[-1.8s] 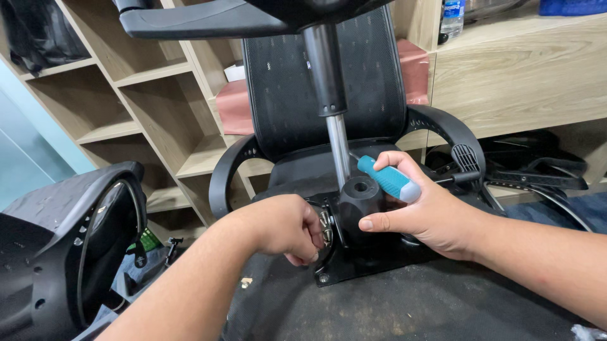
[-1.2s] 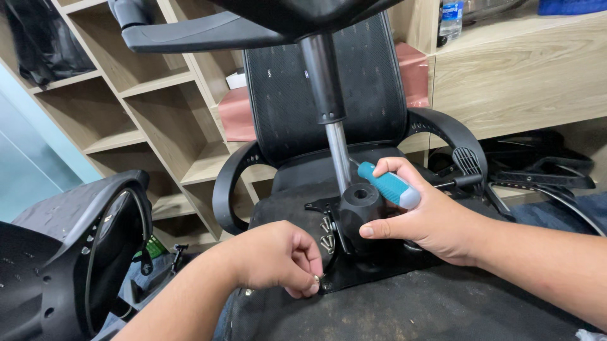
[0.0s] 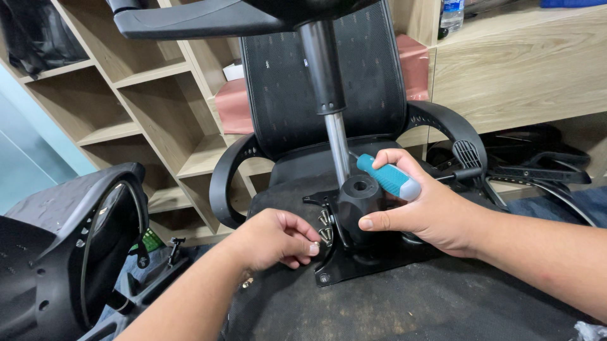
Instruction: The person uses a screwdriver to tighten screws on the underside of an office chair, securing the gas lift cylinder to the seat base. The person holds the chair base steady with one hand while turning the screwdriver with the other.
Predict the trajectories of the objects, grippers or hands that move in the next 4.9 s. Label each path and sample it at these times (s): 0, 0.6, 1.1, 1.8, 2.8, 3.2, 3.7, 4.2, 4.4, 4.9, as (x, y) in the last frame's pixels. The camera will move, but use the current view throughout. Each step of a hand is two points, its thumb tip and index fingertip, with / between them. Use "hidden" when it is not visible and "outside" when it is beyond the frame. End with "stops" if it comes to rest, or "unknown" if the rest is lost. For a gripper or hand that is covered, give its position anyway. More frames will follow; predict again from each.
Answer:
small silver screw: hidden (324, 249) (324, 249) (326, 249) (323, 276) (323, 277) (324, 275) (325, 275) (323, 276) (326, 272)
left hand: (316, 248)/(318, 244) (290, 214)/(291, 219) (270, 236)/(267, 237) (323, 255)/(325, 250) (318, 269)/(320, 271) (319, 270)/(321, 272) (321, 266)/(321, 269) (321, 267)/(320, 271) (320, 268)/(321, 271) (324, 260)/(326, 265)

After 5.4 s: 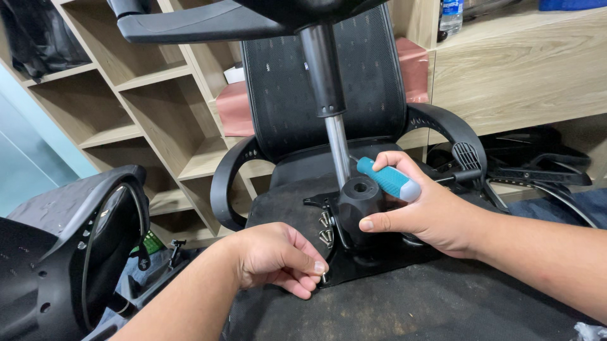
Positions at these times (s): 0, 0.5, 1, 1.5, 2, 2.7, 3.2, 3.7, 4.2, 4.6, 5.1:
teal and grey screwdriver: (381, 174) (383, 173) (382, 174) (382, 175) (382, 175) (382, 175) (383, 177) (386, 176) (428, 113) (384, 191) (373, 193)
left hand: (322, 266)/(321, 270) (324, 268)/(323, 271) (326, 271)/(323, 272) (324, 272)/(323, 271) (320, 269)/(324, 270) (322, 281)/(326, 276) (320, 287)/(326, 273) (320, 279)/(322, 270) (317, 281)/(322, 270) stops
right hand: (366, 226)/(369, 172) (368, 225)/(371, 170) (369, 226)/(367, 168) (367, 226)/(370, 172) (367, 225)/(370, 172) (367, 224)/(369, 172) (368, 225)/(369, 174) (376, 193)/(375, 174) (442, 125)/(412, 106) (380, 207)/(374, 191) (373, 205)/(364, 180)

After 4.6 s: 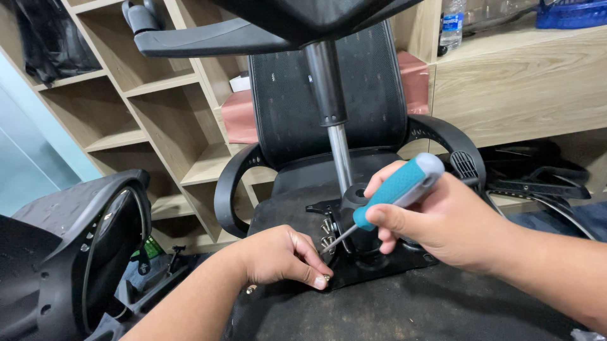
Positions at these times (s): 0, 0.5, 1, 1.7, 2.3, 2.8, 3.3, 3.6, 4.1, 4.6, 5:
teal and grey screwdriver: (384, 201) (374, 202) (363, 215) (367, 209) (368, 205) (368, 205) (352, 200) (329, 202) (322, 200) (310, 197) (317, 197)
right hand: (381, 216)/(375, 201) (374, 213)/(365, 190) (370, 225)/(368, 152) (370, 219)/(380, 148) (371, 217)/(381, 145) (370, 219)/(381, 146) (349, 208)/(350, 138) (328, 213)/(316, 141) (313, 182)/(303, 145) (296, 166)/(294, 150) (304, 171)/(292, 149)

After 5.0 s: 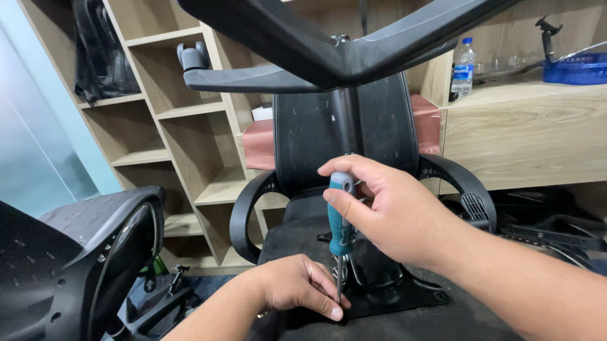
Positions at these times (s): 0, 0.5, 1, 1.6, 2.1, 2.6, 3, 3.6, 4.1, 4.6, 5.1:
teal and grey screwdriver: (340, 225) (328, 230) (333, 231) (335, 232) (331, 233) (332, 229) (333, 235) (340, 231) (327, 232) stops
right hand: (330, 201)/(318, 180) (322, 200)/(306, 186) (316, 206)/(308, 186) (319, 208)/(317, 192) (319, 205)/(308, 189) (329, 194)/(317, 181) (318, 205)/(317, 184) (327, 202)/(327, 181) (317, 206)/(308, 184) (311, 216)/(307, 191) (318, 208)/(307, 186)

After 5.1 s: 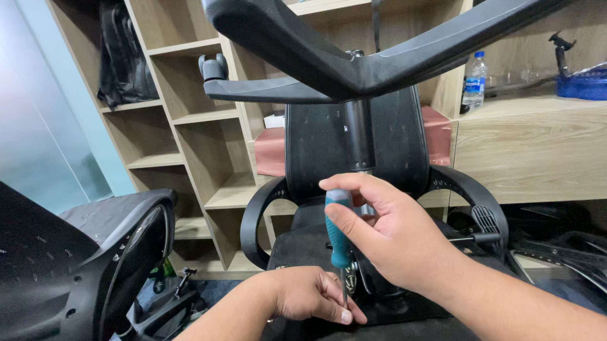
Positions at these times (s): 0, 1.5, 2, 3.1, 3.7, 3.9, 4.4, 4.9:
left hand: (350, 321)/(350, 327) (346, 323)/(346, 326) (348, 324)/(358, 322) (349, 326)/(345, 322) (343, 279)/(359, 247) (344, 197)/(351, 185) (361, 206)/(334, 188) (345, 210)/(341, 192)
right hand: (331, 214)/(320, 192) (332, 217)/(325, 197) (325, 217)/(315, 197) (318, 209)/(322, 200) (324, 217)/(338, 208) (328, 218)/(332, 204) (335, 245)/(332, 216) (376, 243)/(361, 219)

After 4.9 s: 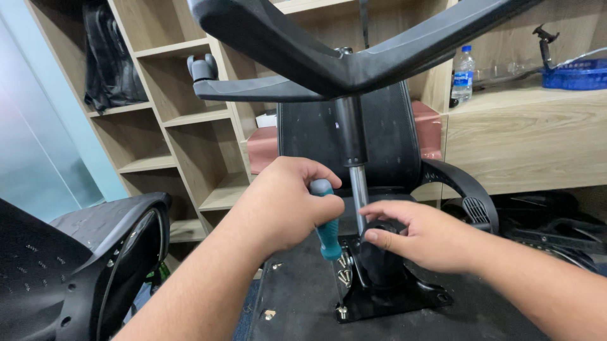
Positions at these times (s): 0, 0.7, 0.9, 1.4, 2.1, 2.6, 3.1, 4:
teal and grey screwdriver: (327, 232) (334, 242) (326, 246) (333, 239) (325, 238) (331, 234) (325, 233) (336, 242)
left hand: (337, 206)/(333, 189) (347, 185)/(340, 200) (337, 190)/(312, 209) (341, 207)/(326, 185) (350, 176)/(340, 208) (345, 191)/(323, 182) (327, 209)/(330, 184) (353, 180)/(353, 201)
right hand: (370, 238)/(355, 214) (367, 241)/(361, 231) stops

